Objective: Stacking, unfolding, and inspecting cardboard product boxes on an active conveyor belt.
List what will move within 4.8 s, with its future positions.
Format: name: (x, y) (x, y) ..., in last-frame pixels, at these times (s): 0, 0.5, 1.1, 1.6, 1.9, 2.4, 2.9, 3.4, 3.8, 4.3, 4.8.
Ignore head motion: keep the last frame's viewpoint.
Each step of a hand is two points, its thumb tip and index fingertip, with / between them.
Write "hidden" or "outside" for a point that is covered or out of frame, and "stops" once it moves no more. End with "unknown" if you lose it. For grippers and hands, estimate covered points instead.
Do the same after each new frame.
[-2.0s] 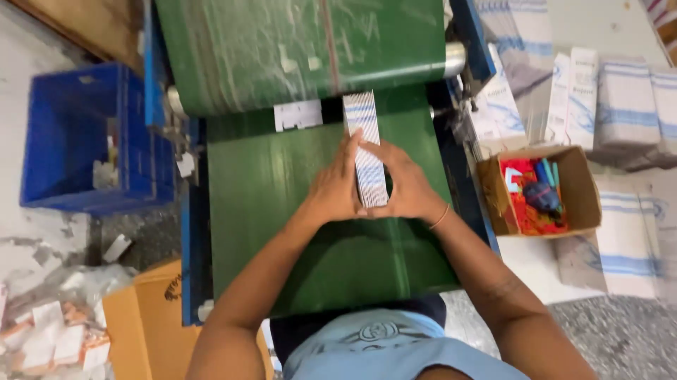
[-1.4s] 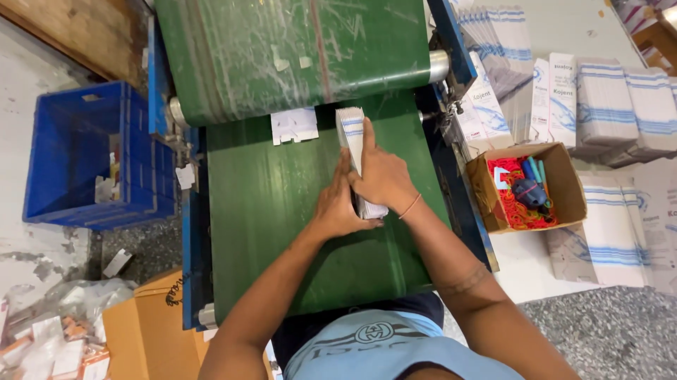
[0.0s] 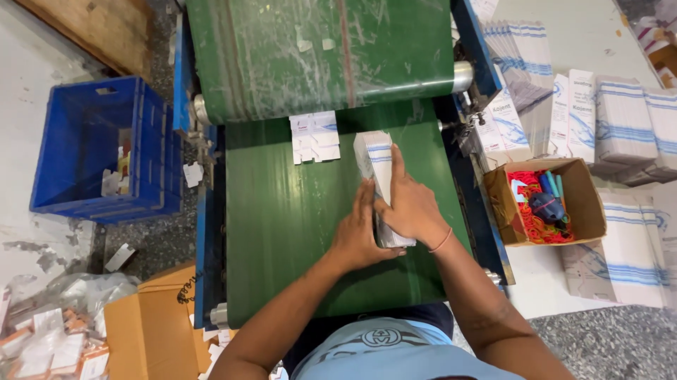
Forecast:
stack of white and blue flat cartons: (381, 188) (381, 197) (381, 203) (379, 167) (376, 168) (378, 172) (371, 178) (381, 173) (372, 168) (378, 172) (368, 178)
small bunch of flat white cartons: (314, 137) (314, 137) (314, 137) (314, 137) (310, 134) (306, 145) (369, 224) hidden hidden hidden hidden
left hand: (402, 253)/(363, 182) (401, 264)/(364, 191) (401, 270)/(365, 197) (302, 195)/(292, 185) (298, 136)/(283, 140) (289, 151)/(276, 139) (355, 238)/(346, 206) (387, 238)/(370, 173) (380, 226)/(362, 164) (387, 232)/(357, 163) (388, 243)/(354, 168)
right hand: (379, 205)/(402, 144) (380, 215)/(402, 154) (380, 222)/(402, 160) (373, 175)/(400, 122) (370, 178)/(397, 125) (372, 183)/(400, 127) (362, 192)/(387, 136) (380, 241)/(385, 177) (378, 234)/(375, 169) (370, 219)/(386, 146) (368, 199)/(385, 139)

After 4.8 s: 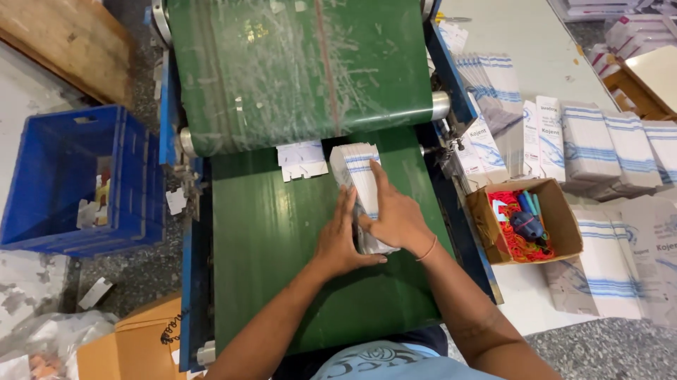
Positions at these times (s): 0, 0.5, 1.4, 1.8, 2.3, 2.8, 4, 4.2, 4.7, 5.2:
stack of white and blue flat cartons: (362, 196) (361, 199) (376, 196) (373, 205) (371, 185) (365, 196) (364, 176) (364, 181) (370, 178) (362, 203)
small bunch of flat white cartons: (301, 159) (301, 159) (296, 152) (303, 148) (284, 173) hidden hidden hidden hidden hidden
left hand: (382, 260)/(347, 187) (382, 261)/(346, 190) (285, 172)/(264, 173) (290, 136)/(266, 136) (273, 184)/(252, 171) (378, 274)/(355, 213) (392, 236)/(348, 170) (390, 242)/(347, 171) (399, 238)/(352, 173) (376, 252)/(353, 207)
right hand: (363, 218)/(377, 158) (360, 223)/(376, 160) (378, 216)/(397, 161) (372, 227)/(389, 173) (368, 211)/(387, 154) (371, 244)/(382, 179) (363, 202)/(385, 140) (362, 202)/(386, 143) (368, 198)/(392, 140) (357, 209)/(381, 155)

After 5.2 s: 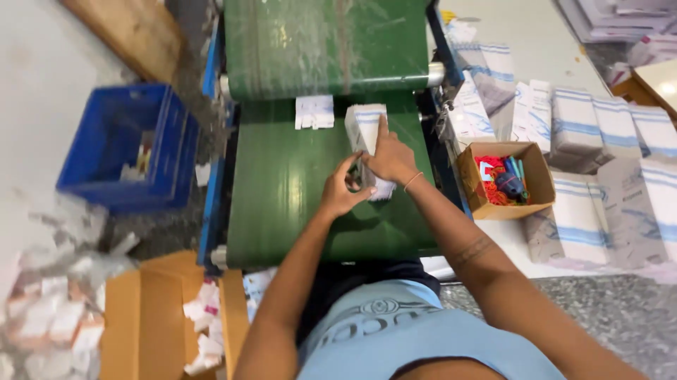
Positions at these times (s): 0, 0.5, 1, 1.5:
left hand: (375, 191)/(361, 150) (376, 176)/(369, 154) (382, 191)/(366, 152) (390, 199)/(369, 155)
right hand: (364, 154)/(391, 111) (376, 149)/(401, 104) (371, 156)/(395, 110) (375, 160)/(396, 114)

